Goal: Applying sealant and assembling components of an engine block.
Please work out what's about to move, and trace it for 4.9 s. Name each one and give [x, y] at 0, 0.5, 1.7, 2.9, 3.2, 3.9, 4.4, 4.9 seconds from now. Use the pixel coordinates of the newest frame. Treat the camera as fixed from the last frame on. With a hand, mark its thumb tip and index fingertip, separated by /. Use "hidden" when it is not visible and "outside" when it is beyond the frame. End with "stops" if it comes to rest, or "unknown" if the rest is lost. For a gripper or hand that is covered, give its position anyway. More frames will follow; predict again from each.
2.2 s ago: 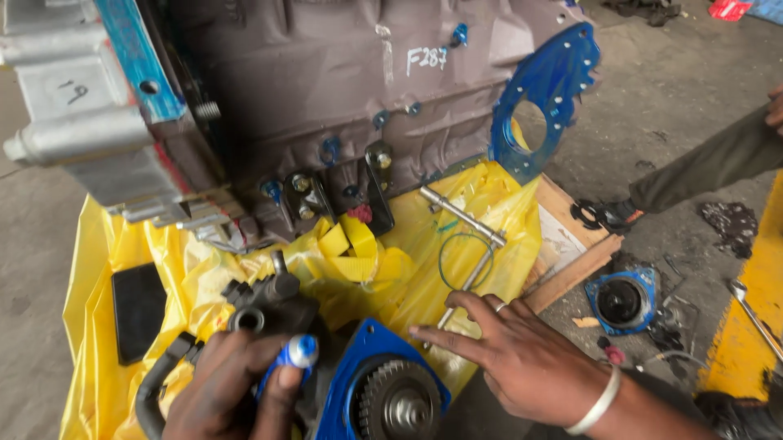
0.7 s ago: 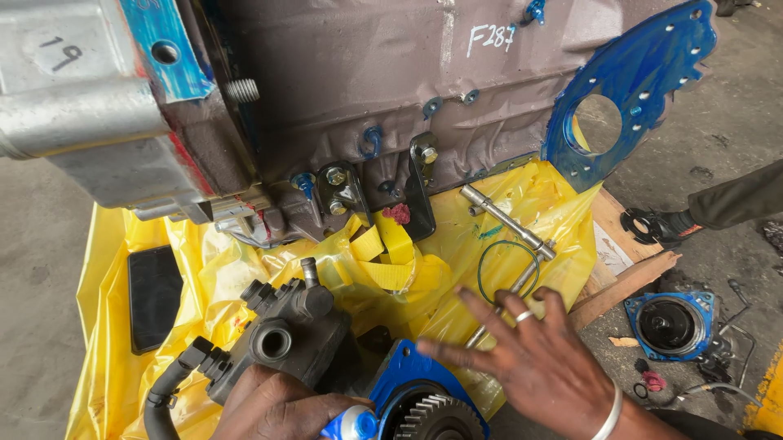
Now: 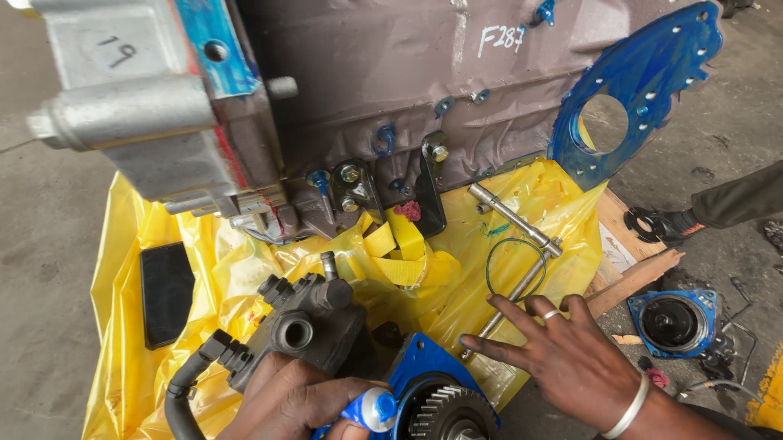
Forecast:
blue sealant tube: [366, 413] [349, 388] [315, 395] [317, 403] [323, 396] [322, 399] [416, 393] [528, 400]
left hand: [369, 426]/[378, 393] [365, 396]/[358, 370] [315, 406]/[317, 378] [311, 418]/[313, 394] [313, 412]/[319, 388] [312, 411]/[316, 392] [413, 410]/[423, 396] [382, 399]/[409, 320]
right hand: [537, 366]/[459, 345] [533, 356]/[469, 316] [490, 349]/[420, 336] [484, 328]/[421, 307] [484, 361]/[429, 339] [485, 363]/[425, 324] [550, 389]/[554, 297] [528, 396]/[564, 367]

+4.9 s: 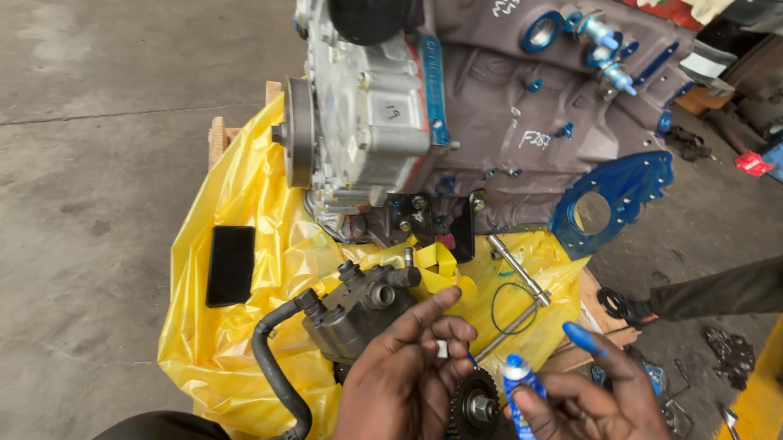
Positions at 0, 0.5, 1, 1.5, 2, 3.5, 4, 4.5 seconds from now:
blue sealant tube: [520, 387] [455, 370] [474, 374] outside outside hidden hidden hidden
small white tube cap: [442, 350] [427, 333] [442, 346] hidden hidden hidden hidden hidden
left hand: [432, 349]/[454, 304] [413, 329]/[411, 295] [427, 344]/[429, 288] unknown
right hand: [519, 387]/[549, 364] [466, 379]/[524, 329] [490, 371]/[530, 319] unknown

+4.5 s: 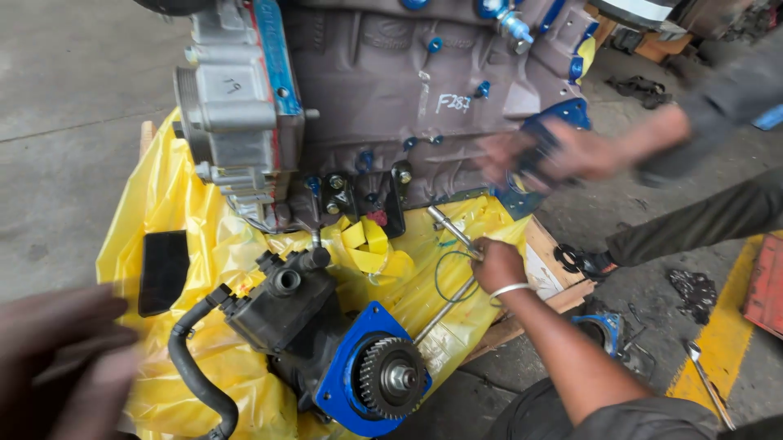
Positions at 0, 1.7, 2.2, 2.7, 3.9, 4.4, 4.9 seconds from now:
thin green O-ring: [456, 276] [414, 406] hidden hidden [401, 385] [411, 384] [409, 380]
left hand: [128, 343]/[97, 294] [363, 383]/[366, 382] unknown
right hand: [474, 257]/[472, 246] [442, 370]/[437, 371] [331, 169]/[269, 93] [445, 408]/[433, 390] [428, 354]/[425, 352] [441, 363]/[439, 356] [443, 376]/[440, 360]

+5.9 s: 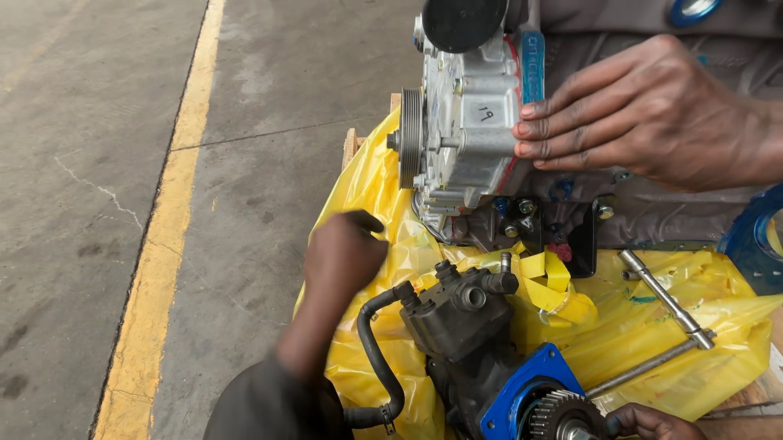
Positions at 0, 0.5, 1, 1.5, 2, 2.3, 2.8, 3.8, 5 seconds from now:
thin green O-ring: hidden hidden hidden [551, 439] [552, 425] [550, 423] [547, 427] [534, 426] [553, 431]
left hand: [383, 253]/[382, 239] [376, 256]/[344, 223] [373, 250]/[339, 222] [360, 195]/[330, 173] [501, 382]/[511, 367] [525, 407]/[522, 394] [519, 406]/[527, 392] [503, 360]/[510, 343] [501, 355]/[506, 327]
right hand: [580, 145]/[544, 139] [680, 245]/[641, 227] unknown

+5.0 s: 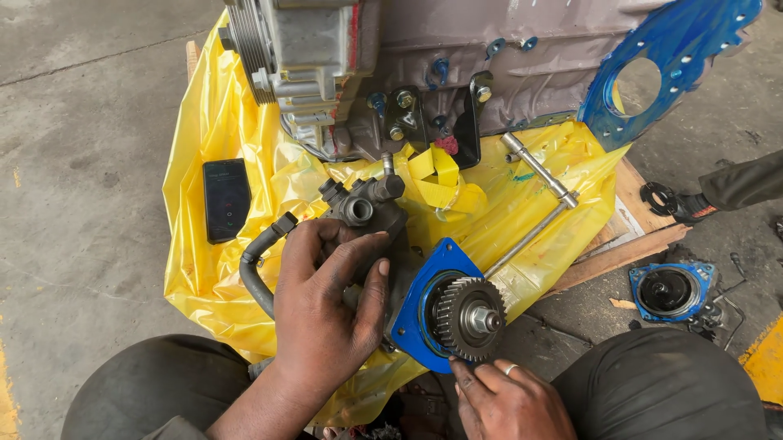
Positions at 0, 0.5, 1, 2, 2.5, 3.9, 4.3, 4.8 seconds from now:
left hand: [380, 267]/[378, 237] [359, 239]/[344, 215] [248, 292]/[230, 269] [309, 312]/[299, 281] [297, 311]/[281, 277] [295, 313]/[280, 281] [294, 309]/[278, 279] [298, 315]/[283, 282]

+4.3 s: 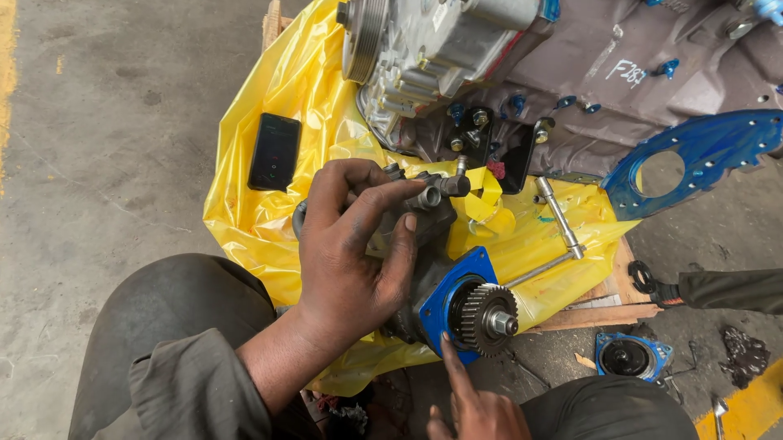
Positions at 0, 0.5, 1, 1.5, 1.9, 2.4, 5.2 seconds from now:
left hand: [404, 221]/[415, 187] [405, 227]/[416, 192] [412, 226]/[421, 190] [409, 224]/[417, 188] [411, 225]/[420, 188] [415, 228]/[425, 190] [84, 339]/[93, 319]
right hand: [440, 415]/[454, 329] [439, 414]/[446, 323] [455, 412]/[477, 346] [437, 409]/[455, 334] [449, 412]/[474, 347] [421, 342]/[459, 283] unknown

